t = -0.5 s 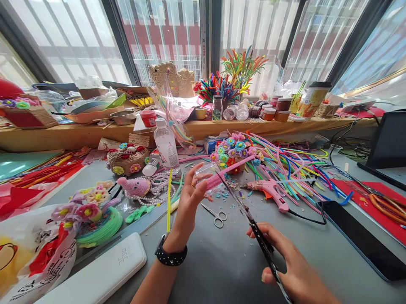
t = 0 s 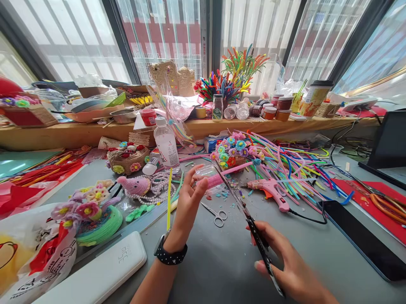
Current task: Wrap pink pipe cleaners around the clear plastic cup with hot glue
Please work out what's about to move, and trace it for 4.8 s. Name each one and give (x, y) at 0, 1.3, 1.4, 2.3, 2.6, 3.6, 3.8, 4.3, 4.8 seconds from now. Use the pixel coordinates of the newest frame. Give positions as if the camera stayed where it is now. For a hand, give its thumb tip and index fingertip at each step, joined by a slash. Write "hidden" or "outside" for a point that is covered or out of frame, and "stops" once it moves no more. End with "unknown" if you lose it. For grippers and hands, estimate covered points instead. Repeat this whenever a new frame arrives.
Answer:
short pink pipe cleaner: (238, 168) (245, 169) (245, 169) (244, 173) (244, 171) (244, 166) (242, 164) (242, 166) (235, 193)
left hand: (206, 178)/(203, 166) (213, 182)/(209, 165) (213, 182)/(208, 165) (213, 181)/(208, 166) (216, 183)/(208, 167) stops
right hand: (254, 262)/(249, 230) (250, 250)/(255, 229) (250, 249)/(254, 229) (250, 245)/(253, 237) (251, 250)/(253, 235) (248, 246)/(252, 238) (248, 247)/(252, 240) (247, 249)/(253, 240) (248, 240)/(257, 248)

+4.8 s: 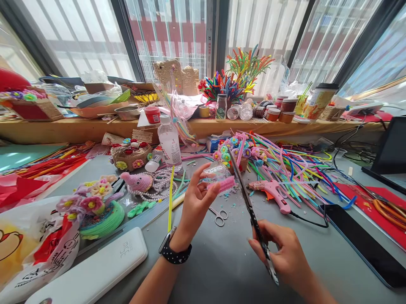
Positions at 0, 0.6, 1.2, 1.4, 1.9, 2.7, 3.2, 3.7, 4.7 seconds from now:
clear plastic cup with pink strips: (218, 180) (214, 179) (220, 187) (222, 194) (230, 195) (231, 196) (231, 189) (233, 192) (235, 186)
large black-handled scissors: (252, 216) (245, 225) (243, 233) stops
left hand: (219, 183)/(211, 165) (205, 179)/(209, 163) (210, 176)/(214, 171) (212, 179)/(217, 175) (239, 228)/(229, 175) (239, 223)/(231, 176) (232, 191)/(224, 172) (236, 199)/(222, 178) (232, 188)/(228, 176)
right hand: (249, 240)/(258, 248) (243, 239)/(260, 249) (231, 212)/(233, 185) (225, 210)/(220, 177) (233, 207)/(233, 185) (236, 205)/(235, 183) (236, 199)/(241, 183) (244, 188)/(244, 196) (245, 183)/(249, 200)

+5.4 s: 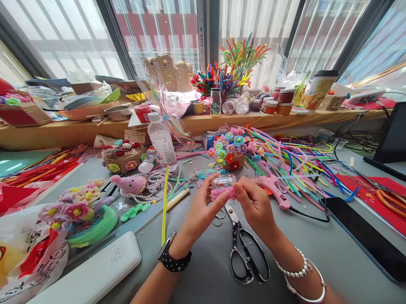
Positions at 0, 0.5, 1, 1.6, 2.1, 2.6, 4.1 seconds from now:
left hand: (229, 190)/(221, 175) (226, 188)/(223, 174) (225, 187)/(223, 175) (230, 192)/(223, 175) (229, 193)/(220, 172) (222, 189)/(214, 168) (225, 194)/(215, 170)
right hand: (235, 185)/(241, 203) (240, 180)/(246, 199) (246, 178)/(245, 195) (242, 180)/(245, 198) (240, 181)/(242, 198) (232, 190)/(228, 193) (229, 193)/(228, 198)

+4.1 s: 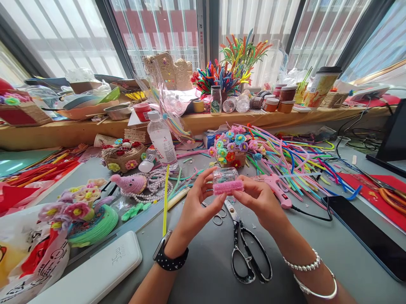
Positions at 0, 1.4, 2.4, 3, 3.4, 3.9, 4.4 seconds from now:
clear plastic cup with pink strips: (226, 182) (199, 168) (195, 168) (194, 167) (193, 167) (195, 167) (198, 169)
short pink pipe cleaner: hidden (235, 189) (235, 189) (234, 197) (237, 198) (240, 187) (243, 182)
left hand: (226, 193)/(216, 169) (199, 171)/(190, 163) (198, 172)/(192, 166) (197, 171)/(193, 168) (196, 171)/(194, 167) (198, 171)/(195, 167) (201, 172)/(196, 165)
right hand: (231, 192)/(229, 197) (249, 171)/(246, 176) (246, 188)/(242, 189) (242, 192)/(231, 192) (241, 190)/(237, 190) (243, 191)/(239, 186) (238, 174)/(233, 179)

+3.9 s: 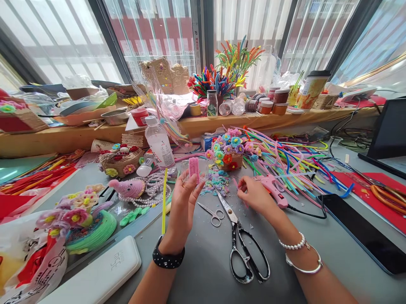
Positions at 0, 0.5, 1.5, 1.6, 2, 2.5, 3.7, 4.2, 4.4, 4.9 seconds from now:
clear plastic cup with pink strips: (192, 171) (195, 172) (196, 172) (197, 173) (208, 176) (225, 192) (226, 200) stops
short pink pipe cleaner: (237, 188) (240, 183) (241, 192) (241, 194) (241, 199) (239, 206) (237, 211) (237, 210) stops
left hand: (195, 174)/(192, 170) (198, 175)/(194, 168) (199, 175)/(194, 168) (200, 176)/(195, 169) (215, 182)/(207, 169) (234, 200)/(229, 179) (244, 207)/(226, 179) (242, 209)/(226, 180) (242, 207)/(225, 180) (243, 212)/(226, 179)
right hand: (241, 192)/(236, 188) (235, 176)/(230, 181) (236, 173)/(229, 174) (238, 171)/(228, 184) (239, 180)/(231, 182) (243, 184)/(246, 186) (233, 186)/(239, 187) (235, 183)/(237, 184) (241, 179)/(238, 179) (237, 180)/(240, 189)

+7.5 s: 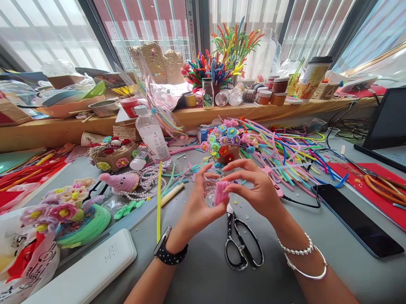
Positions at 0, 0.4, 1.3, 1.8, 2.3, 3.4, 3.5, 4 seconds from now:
clear plastic cup with pink strips: (216, 192) (216, 194) (217, 196) (217, 199) (221, 207) (222, 207) (222, 206) (209, 181)
short pink pipe cleaner: (225, 196) (225, 198) (225, 202) (225, 205) (223, 223) (230, 227) (231, 227) (222, 187)
left hand: (229, 197)/(213, 166) (224, 204)/(216, 168) (223, 208)/(218, 170) (226, 212)/(222, 176) (229, 220)/(229, 183) (237, 219)/(234, 183) (237, 215)/(233, 185) (217, 182)/(206, 167)
right hand: (224, 186)/(222, 183) (227, 191)/(225, 190) (227, 196)/(230, 198) (225, 205)/(228, 198) (218, 195)/(234, 206) (218, 201)/(247, 208) (219, 200)/(245, 208) (218, 211)/(217, 166)

